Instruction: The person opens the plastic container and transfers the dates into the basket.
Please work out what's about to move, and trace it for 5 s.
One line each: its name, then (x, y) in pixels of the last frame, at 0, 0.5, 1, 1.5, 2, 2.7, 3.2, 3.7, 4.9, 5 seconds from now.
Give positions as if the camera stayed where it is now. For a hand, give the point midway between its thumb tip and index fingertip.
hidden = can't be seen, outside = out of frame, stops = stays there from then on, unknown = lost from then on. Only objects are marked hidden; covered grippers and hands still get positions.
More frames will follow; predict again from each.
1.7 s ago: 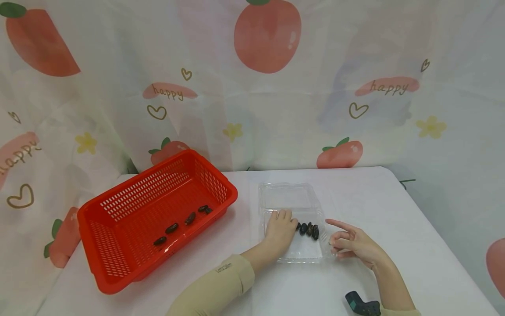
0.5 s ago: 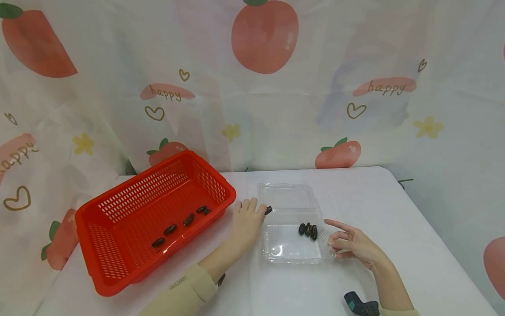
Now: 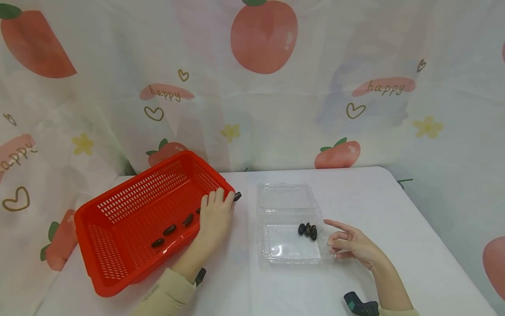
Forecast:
dark brown date: (237, 197) (208, 190) (190, 189) (183, 195) (180, 199) (185, 212) stops
left hand: (242, 201) (214, 193) (197, 192) (190, 197) (186, 200) (184, 203) (199, 195) (241, 195) (298, 223) (301, 224)

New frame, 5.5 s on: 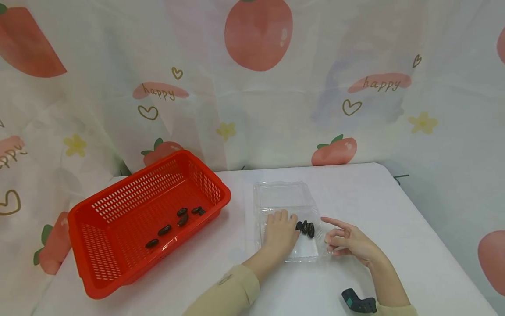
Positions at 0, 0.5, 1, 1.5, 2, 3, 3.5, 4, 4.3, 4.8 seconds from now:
dark brown date: (299, 226) (301, 228) (300, 225) (300, 224) (291, 215) (208, 197) (158, 209) (132, 222) (129, 228) (129, 234)
left hand: (305, 224) (308, 226) (304, 226) (303, 225) (294, 219) (215, 203) (167, 213) (140, 227) (136, 233) (135, 240)

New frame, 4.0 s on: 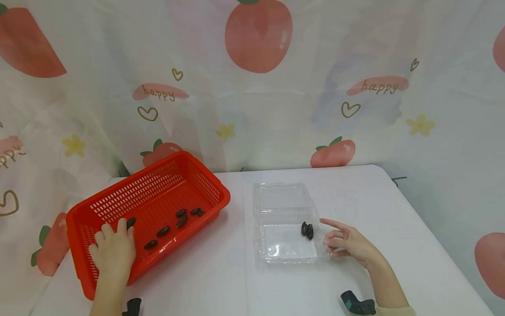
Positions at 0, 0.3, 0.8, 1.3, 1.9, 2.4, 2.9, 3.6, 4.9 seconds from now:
dark brown date: (131, 223) (128, 229) (128, 235) (137, 242) stops
left hand: (139, 228) (135, 234) (134, 241) (137, 239) (162, 220) (224, 208) (275, 211) (305, 223) (309, 230)

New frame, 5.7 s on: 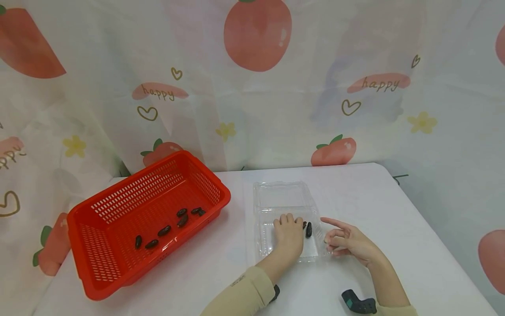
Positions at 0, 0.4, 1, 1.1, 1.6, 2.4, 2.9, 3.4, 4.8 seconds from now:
dark brown date: (305, 225) (303, 222) (285, 206) (281, 204) (250, 194) (183, 199) (147, 213) (135, 225) (143, 249)
left hand: (306, 227) (305, 224) (289, 211) (284, 208) (253, 198) (189, 204) (153, 218) (141, 231) (149, 229)

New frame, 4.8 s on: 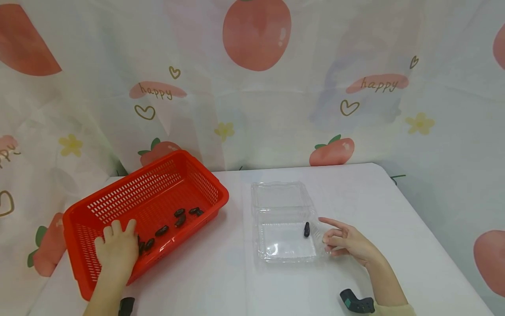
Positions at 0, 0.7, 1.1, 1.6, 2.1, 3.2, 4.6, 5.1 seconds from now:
dark brown date: (307, 230) (307, 230) (307, 230) (307, 230) (307, 230) (308, 229) (303, 216) (283, 205)
left hand: (146, 230) (190, 209) (231, 212) (279, 220) (307, 225) (316, 230) (308, 221) (286, 211)

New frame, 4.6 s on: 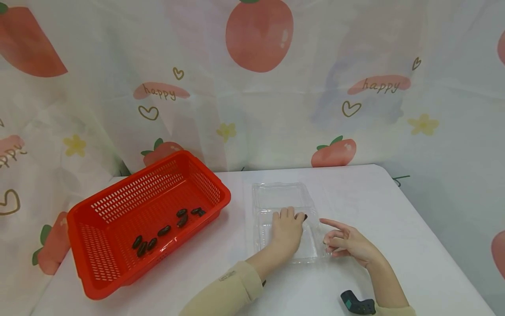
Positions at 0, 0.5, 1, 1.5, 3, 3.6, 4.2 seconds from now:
dark brown date: (304, 217) (284, 206) (254, 198) (212, 196) (125, 233) (138, 234) (140, 239)
left hand: (309, 222) (287, 211) (257, 204) (217, 203) (131, 240) (145, 238) (150, 238)

